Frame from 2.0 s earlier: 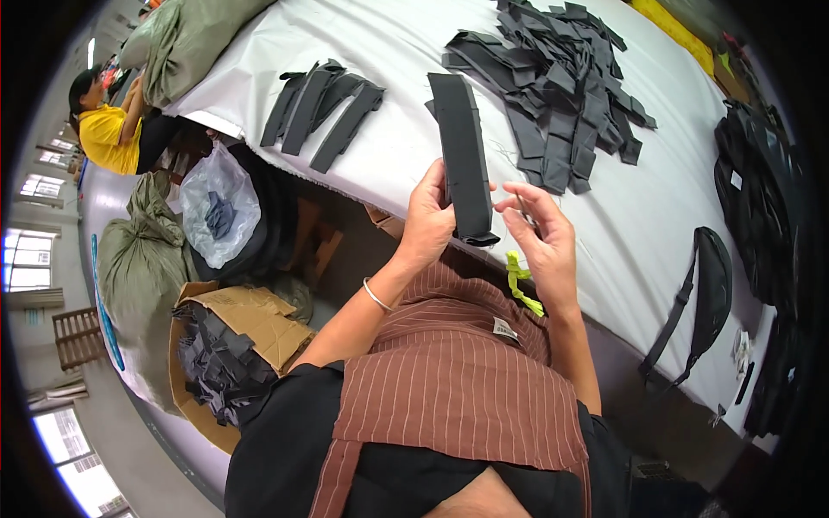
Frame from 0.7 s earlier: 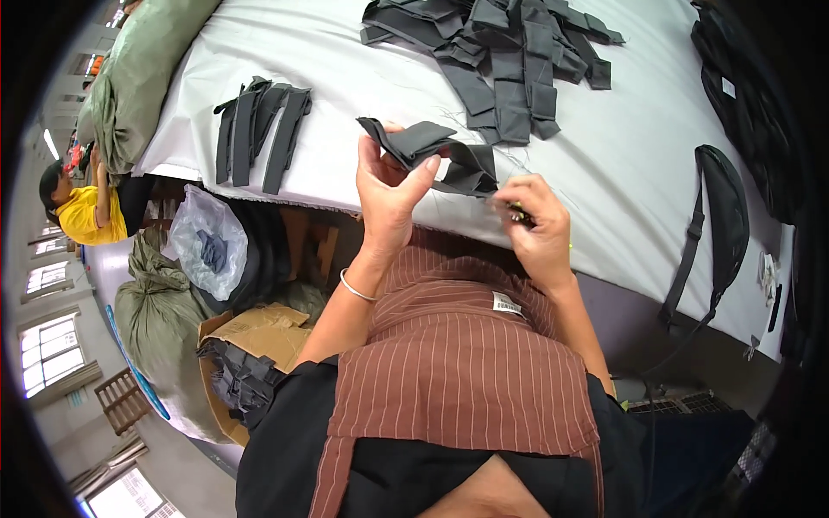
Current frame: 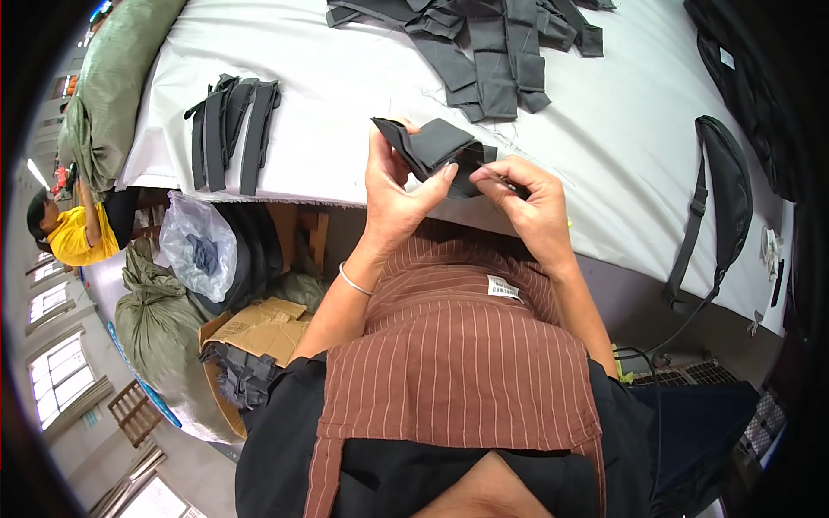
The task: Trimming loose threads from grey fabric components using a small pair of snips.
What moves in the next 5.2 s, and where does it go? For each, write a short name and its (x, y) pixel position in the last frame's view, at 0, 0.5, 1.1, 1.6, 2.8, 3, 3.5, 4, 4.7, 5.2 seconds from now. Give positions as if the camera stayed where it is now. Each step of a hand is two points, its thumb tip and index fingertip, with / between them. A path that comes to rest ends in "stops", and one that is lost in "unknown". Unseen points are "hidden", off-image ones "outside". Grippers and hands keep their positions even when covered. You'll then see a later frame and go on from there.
grey fabric strip: (438, 146) (441, 152) (442, 153) (442, 154) (434, 161) (437, 159) (442, 170) (453, 214) (447, 235) (459, 215)
small thread snips: (508, 185) (520, 206) (518, 206) (517, 210) hidden hidden (534, 180) (506, 159) (510, 179) (484, 248)
left hand: (451, 169)/(411, 129) (460, 175)/(416, 136) (458, 174)/(420, 137) (461, 175)/(420, 134) (450, 186)/(409, 144) (453, 185)/(413, 142) (444, 158)/(422, 110) (452, 179)/(446, 133) (451, 198)/(462, 165) (445, 188)/(443, 184)
right hand: (478, 185)/(477, 172) (507, 205)/(507, 191) (505, 205)/(504, 193) (501, 205)/(499, 195) (480, 206)/(473, 192) (479, 203)/(475, 190) (522, 189)/(512, 172) (497, 161)/(491, 141) (488, 179)/(490, 165) (491, 230)/(472, 219)

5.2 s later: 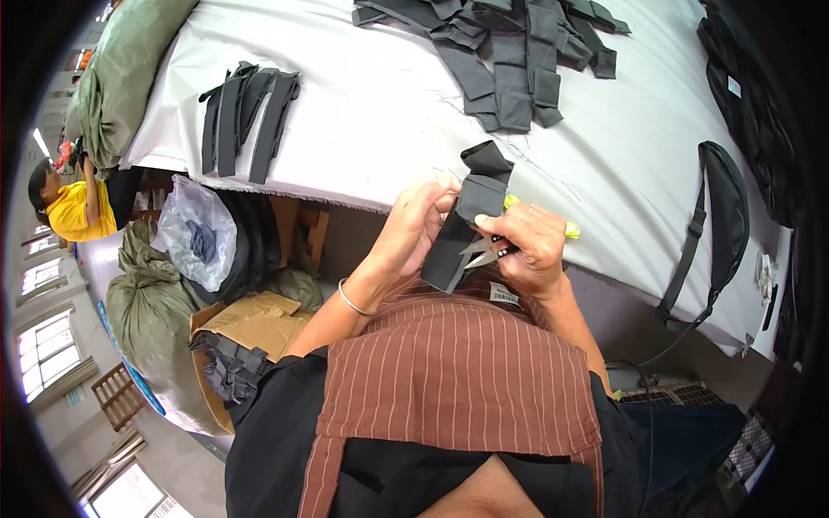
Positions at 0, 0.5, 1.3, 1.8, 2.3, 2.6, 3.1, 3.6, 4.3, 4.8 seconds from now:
grey fabric strip: (469, 218) (463, 203) (461, 200) (464, 203) (474, 200) (473, 209) (469, 202) (468, 205) (469, 199) (474, 208)
small thread snips: (491, 251) (502, 208) (489, 216) (489, 216) (494, 196) (499, 205) (538, 167) (510, 181) (507, 173) (500, 179)
left hand: (458, 190)/(456, 187) (457, 185)/(443, 164) (457, 184)/(438, 176) (460, 192)/(443, 175) (471, 200)/(456, 169) (472, 207)/(456, 177) (463, 199)/(474, 180) (467, 210)/(454, 204) (458, 181)/(464, 187) (464, 193)/(467, 201)
right hand: (498, 236)/(482, 222) (486, 213)/(493, 192) (480, 221)/(498, 216) (482, 220)/(497, 214) (488, 198)/(502, 192) (490, 204)/(502, 198) (519, 177)/(530, 163) (480, 177)/(482, 178) (480, 178)/(478, 187) (479, 181)/(482, 173)

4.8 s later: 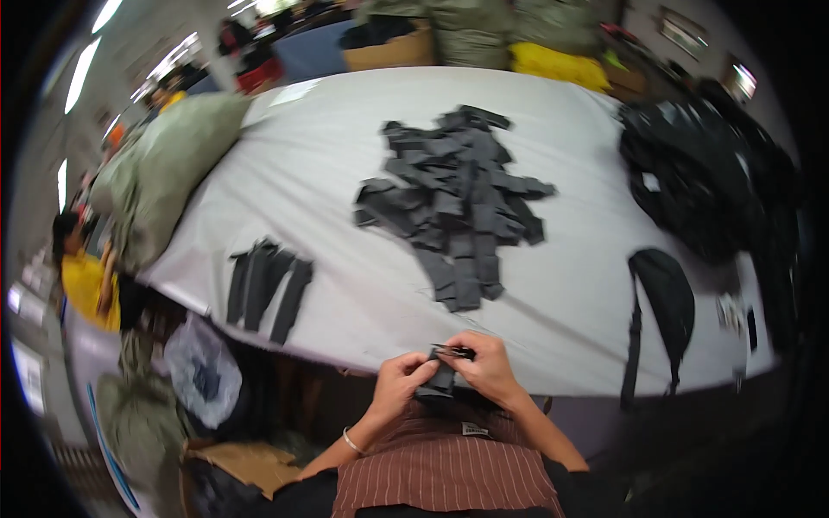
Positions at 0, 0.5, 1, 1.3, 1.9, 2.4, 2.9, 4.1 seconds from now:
grey fabric strip: (440, 374) (431, 389) (428, 380) (425, 378) (426, 375) (424, 391) (429, 364) (427, 364)
small thread snips: (457, 351) (454, 362) (458, 350) (453, 361) (455, 356) (475, 343) (470, 362) (472, 362)
left hand: (432, 365)/(435, 370) (424, 378)/(425, 387) (420, 364)/(424, 371) (418, 364)/(421, 372) (417, 363)/(420, 370) (417, 376)/(419, 367) (420, 364)/(422, 352) (421, 351)/(421, 349)
right hand: (442, 354)/(444, 349) (446, 368)/(444, 350) (459, 356)/(454, 343) (456, 365)/(457, 352) (460, 362)/(460, 349) (473, 353)/(474, 339) (452, 371)/(449, 351) (441, 365)/(442, 357)

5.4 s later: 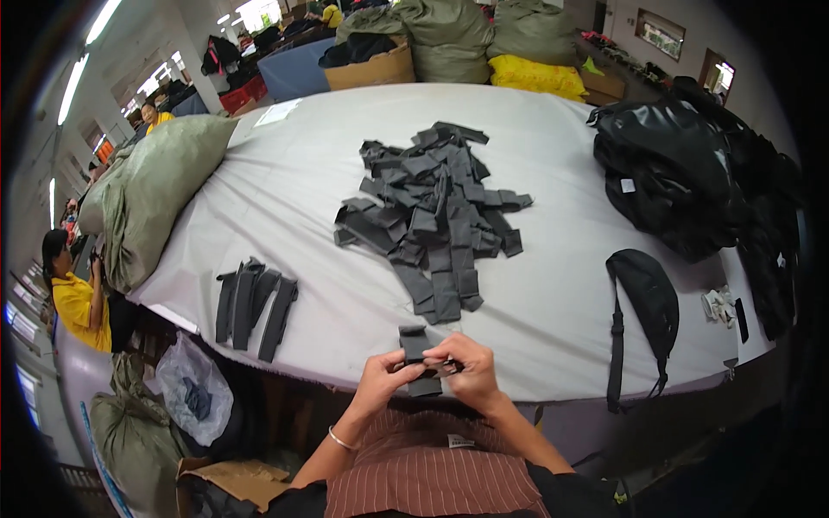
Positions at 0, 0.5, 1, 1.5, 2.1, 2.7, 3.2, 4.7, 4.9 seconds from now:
grey fabric strip: (418, 359) (417, 348) (407, 330) (407, 346) (408, 335) (404, 333) (415, 338) (396, 343) (395, 341)
small thread snips: (447, 366) (456, 361) (449, 368) (445, 359) (462, 355) (453, 347) (452, 344) (448, 349) (450, 359)
left hand: (418, 365)/(424, 357) (421, 365)/(421, 356) (405, 353)/(404, 340) (405, 351)/(414, 350) (419, 350)/(416, 331) (411, 359)/(410, 337) (416, 364)/(421, 351) (378, 355)/(392, 343) (379, 349)/(395, 338)
right hand: (439, 361)/(430, 352) (432, 367)/(433, 351) (428, 374)/(426, 362) (428, 363)/(422, 355) (449, 352)/(438, 346) (445, 352)/(443, 342) (443, 347)/(447, 337) (424, 357)/(425, 355) (426, 363)/(429, 364)

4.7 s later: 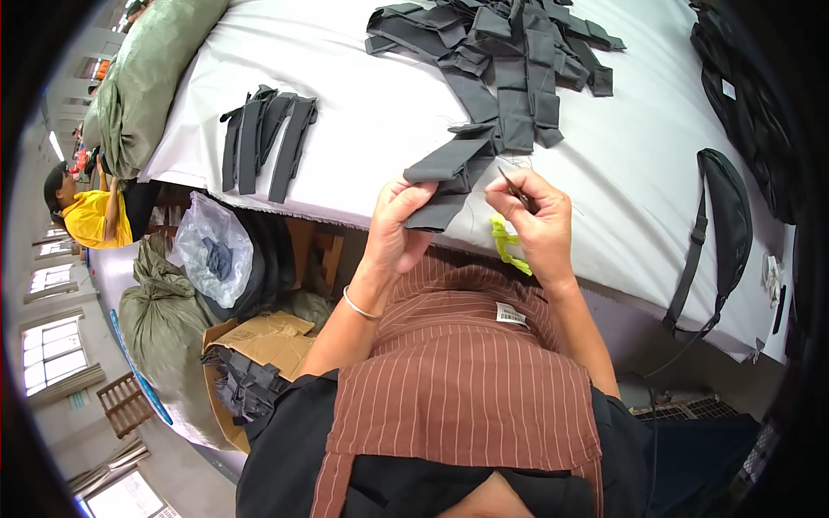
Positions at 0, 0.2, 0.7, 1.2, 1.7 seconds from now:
grey fabric strip: (447, 175) (445, 172) (463, 175) (450, 197) (436, 192)
small thread snips: (518, 193) (520, 207) (529, 183) (526, 202) (513, 220)
left hand: (420, 189)/(440, 174) (422, 180)/(446, 167) (462, 213)/(463, 170) (452, 179)/(449, 197) (435, 177)/(410, 213)
right hand: (483, 198)/(486, 196) (486, 208)/(490, 210) (500, 186)/(501, 188) (495, 203)/(498, 205) (495, 228)/(499, 196)

